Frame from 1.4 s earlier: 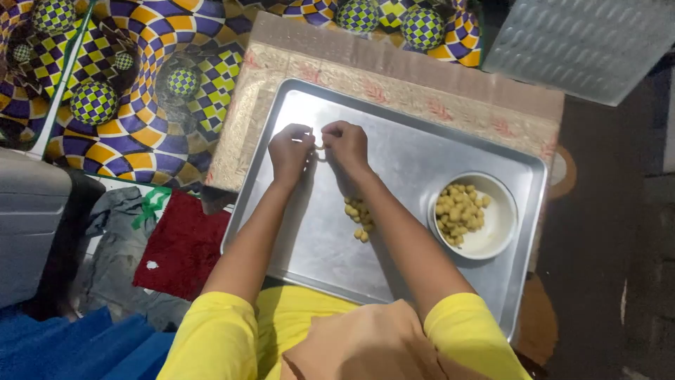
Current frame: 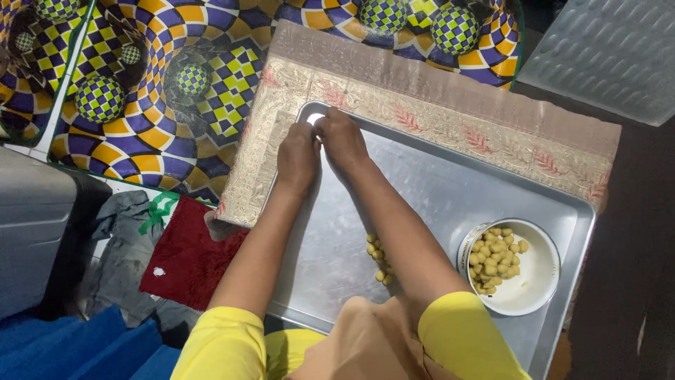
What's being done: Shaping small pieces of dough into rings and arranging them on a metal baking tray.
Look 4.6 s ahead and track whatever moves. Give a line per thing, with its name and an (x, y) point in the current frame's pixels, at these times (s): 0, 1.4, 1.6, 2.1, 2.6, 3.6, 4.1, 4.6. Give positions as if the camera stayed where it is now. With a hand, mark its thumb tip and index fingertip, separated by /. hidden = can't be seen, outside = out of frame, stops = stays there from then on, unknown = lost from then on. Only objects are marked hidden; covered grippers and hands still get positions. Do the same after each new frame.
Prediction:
left hand: (316, 142)/(313, 136) (352, 224)/(355, 210) (357, 238)/(360, 231) (346, 268)/(393, 250) (329, 272)/(383, 247) (335, 274)/(395, 251) (343, 264)/(403, 254) (349, 262)/(405, 249)
right hand: (321, 132)/(322, 138) (371, 247)/(375, 237) (367, 256)/(372, 252) (350, 371)/(362, 297) outside/(352, 324) outside/(371, 315) outside/(360, 338) outside/(379, 324)

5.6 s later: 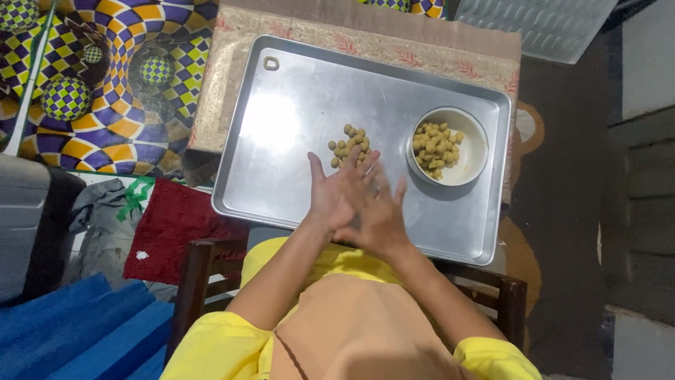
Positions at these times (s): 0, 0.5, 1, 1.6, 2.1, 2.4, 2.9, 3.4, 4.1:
small yellow dough piece: hidden (344, 191) (345, 193) (347, 196) (345, 193) (343, 191) (351, 193) (351, 158) (278, 112)
left hand: (307, 156)/(360, 144) (304, 156)/(358, 145) (306, 154)/(357, 146) (306, 155)/(359, 144) (307, 152)/(359, 143) (305, 154)/(357, 145) (309, 151)/(364, 140) (357, 161)/(357, 158) (269, 106)/(264, 101)
right hand: (330, 240)/(341, 177) (330, 230)/(345, 171) (328, 241)/(335, 185) (336, 223)/(346, 166) (328, 240)/(338, 179) (331, 229)/(342, 167) (334, 196)/(344, 173) (362, 148)/(350, 143) (286, 118)/(283, 113)

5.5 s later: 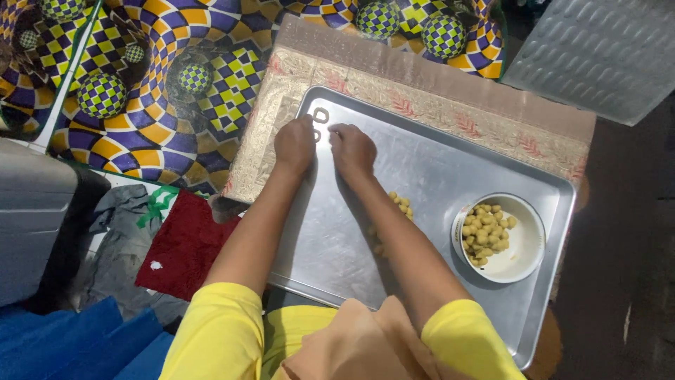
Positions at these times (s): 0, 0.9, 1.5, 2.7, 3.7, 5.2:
left hand: (307, 129)/(308, 128) (363, 205)/(385, 196) (362, 235)/(417, 225) (357, 242)/(408, 229) (356, 235)/(411, 225) (356, 236)/(415, 234)
right hand: (334, 134)/(330, 130) (385, 237)/(386, 228) (372, 334)/(399, 271) (374, 335)/(389, 275) (362, 356)/(376, 294) (365, 358)/(375, 294)

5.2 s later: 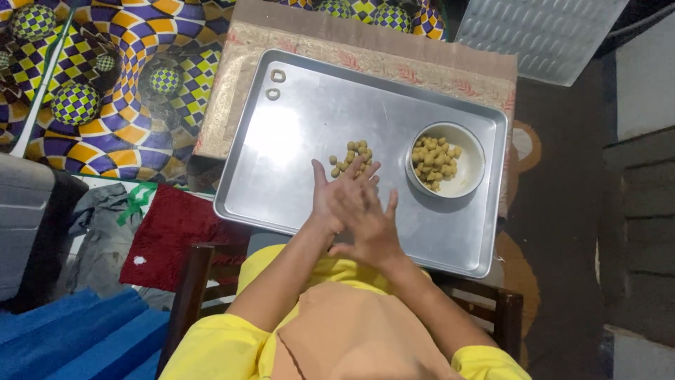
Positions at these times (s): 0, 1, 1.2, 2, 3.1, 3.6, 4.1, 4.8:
small yellow dough piece: hidden (353, 200) (353, 200) (353, 202) (291, 148) (268, 118) (269, 116) (266, 111)
left hand: (311, 161)/(363, 155) (315, 166)/(368, 159) (314, 165)/(366, 158) (313, 165)/(365, 159) (282, 137)/(279, 133) (260, 118)/(259, 122) (260, 115)/(260, 120) (255, 109)/(258, 116)
right hand: (327, 256)/(330, 200) (343, 221)/(352, 175) (328, 260)/(327, 199) (375, 206)/(365, 169) (293, 155)/(296, 150) (275, 122)/(270, 115) (276, 110)/(279, 109) (273, 105)/(270, 103)

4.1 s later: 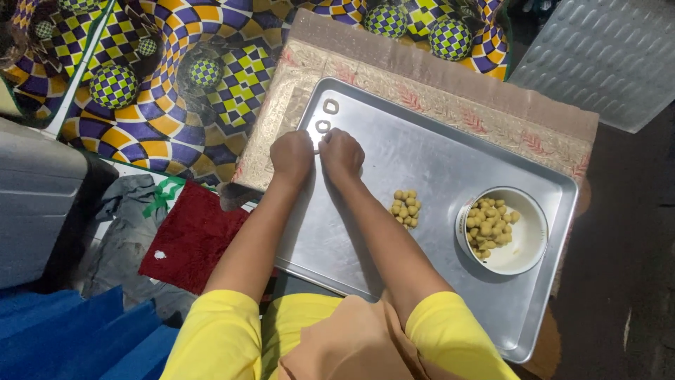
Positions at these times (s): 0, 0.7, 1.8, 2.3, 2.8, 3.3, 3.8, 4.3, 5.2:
small yellow dough piece: hidden hidden (404, 245) hidden hidden hidden hidden (392, 274) (396, 274)
left hand: (304, 142)/(303, 146) (301, 137)/(302, 143) (368, 209)/(410, 198) (360, 217)/(406, 201) (355, 226)/(402, 209) (359, 221)/(410, 212) (357, 224)/(410, 212) (355, 224)/(408, 214) (360, 222)/(417, 223)
right hand: (324, 143)/(327, 142) (322, 139)/(319, 135) (397, 261)/(410, 230) (378, 307)/(395, 251) (362, 329)/(384, 267) (358, 335)/(377, 270) (363, 325)/(387, 266) (373, 319)/(395, 260) (375, 314)/(398, 259)

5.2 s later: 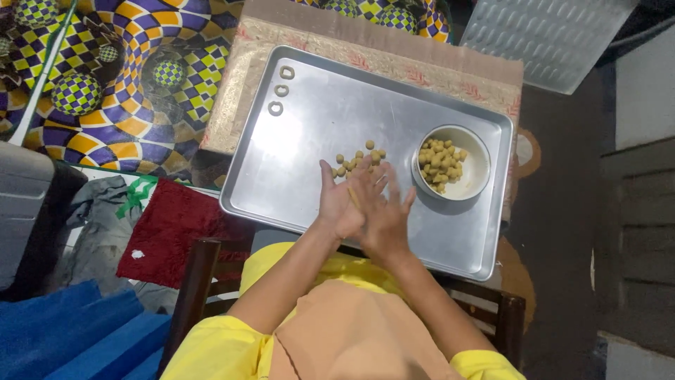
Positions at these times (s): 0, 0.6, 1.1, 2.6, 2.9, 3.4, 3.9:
small yellow dough piece: (354, 197) (356, 200) (356, 202) hidden hidden (350, 197) (344, 170)
left hand: (319, 161)/(369, 154) (316, 160)/(368, 154) (318, 160)/(372, 154) (318, 160)/(369, 154) (317, 158)/(367, 154) (310, 160)/(363, 152) (337, 154)/(358, 159)
right hand: (337, 228)/(352, 179) (334, 248)/(348, 188) (350, 221)/(364, 170) (329, 251)/(341, 189) (321, 262)/(329, 196) (345, 208)/(360, 160) (344, 167)/(348, 166)

